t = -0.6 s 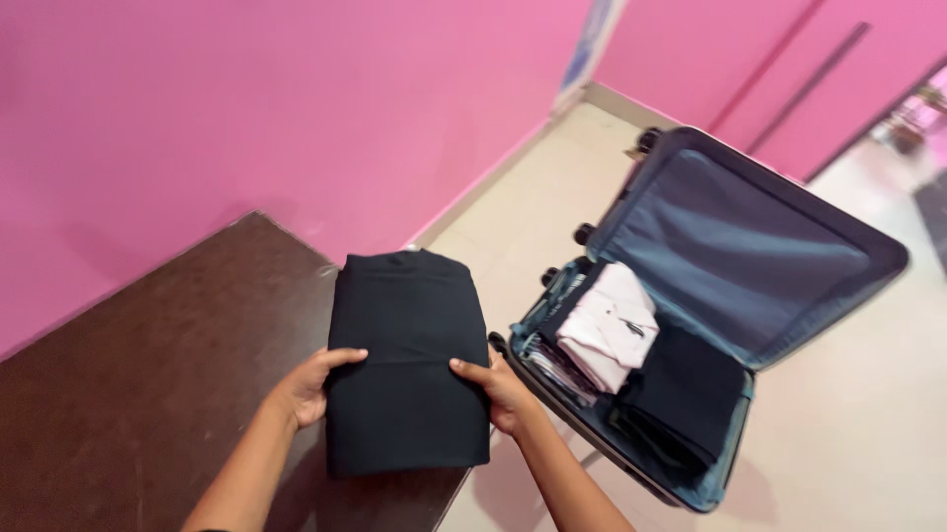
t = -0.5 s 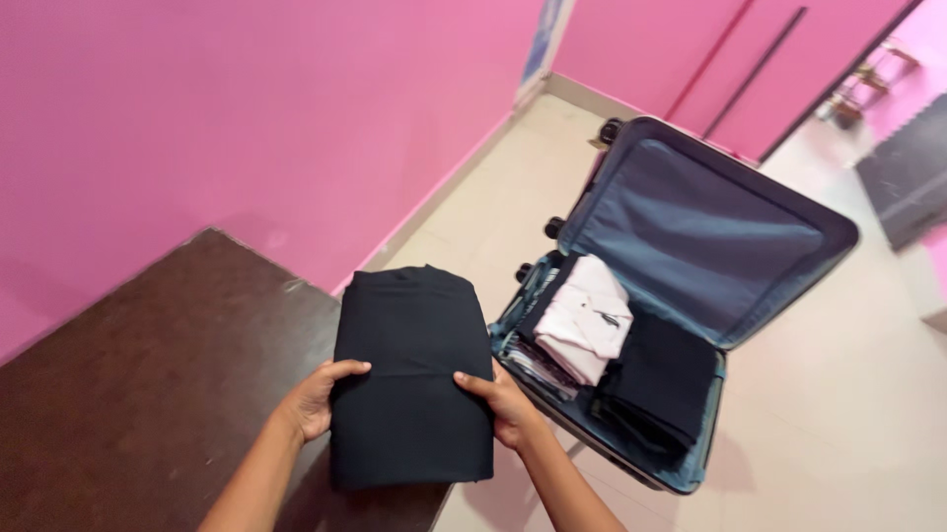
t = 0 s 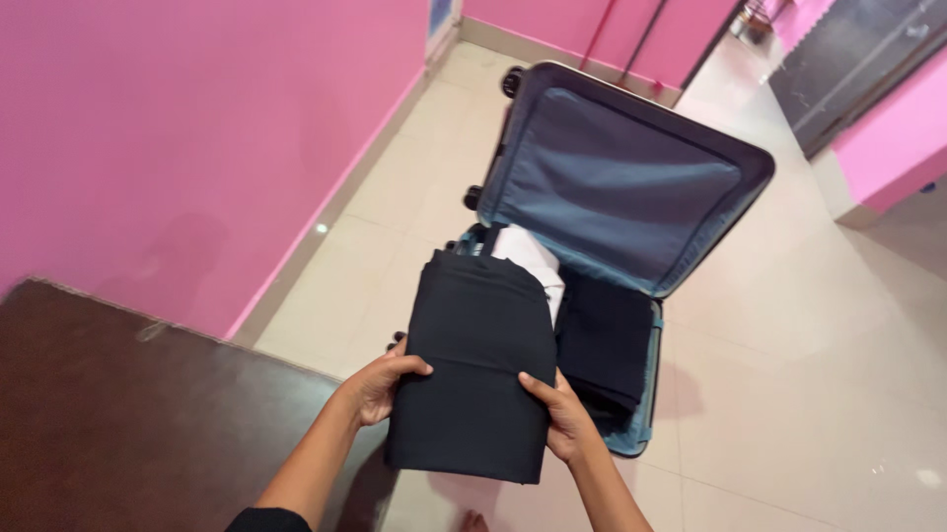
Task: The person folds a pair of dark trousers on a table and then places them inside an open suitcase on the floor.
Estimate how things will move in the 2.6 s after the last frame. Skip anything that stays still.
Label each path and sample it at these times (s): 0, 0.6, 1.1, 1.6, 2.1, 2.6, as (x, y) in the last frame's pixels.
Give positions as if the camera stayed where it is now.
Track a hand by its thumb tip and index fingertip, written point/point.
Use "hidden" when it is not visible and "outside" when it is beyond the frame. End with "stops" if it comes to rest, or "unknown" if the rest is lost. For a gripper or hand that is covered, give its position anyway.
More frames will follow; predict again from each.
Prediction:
folded dark trousers: (475, 366) (582, 342) (580, 351) (575, 368) (579, 354) (575, 361)
left hand: (427, 370)/(436, 334) (559, 331)/(550, 317) (550, 325)/(529, 332) (541, 346)/(515, 346) (567, 397)/(573, 337) (560, 411)/(566, 346)
right hand: (522, 374)/(523, 354) (615, 350)/(616, 341) (604, 355)/(607, 360) (592, 372)/(622, 402) (565, 373)/(600, 340) (559, 392)/(583, 363)

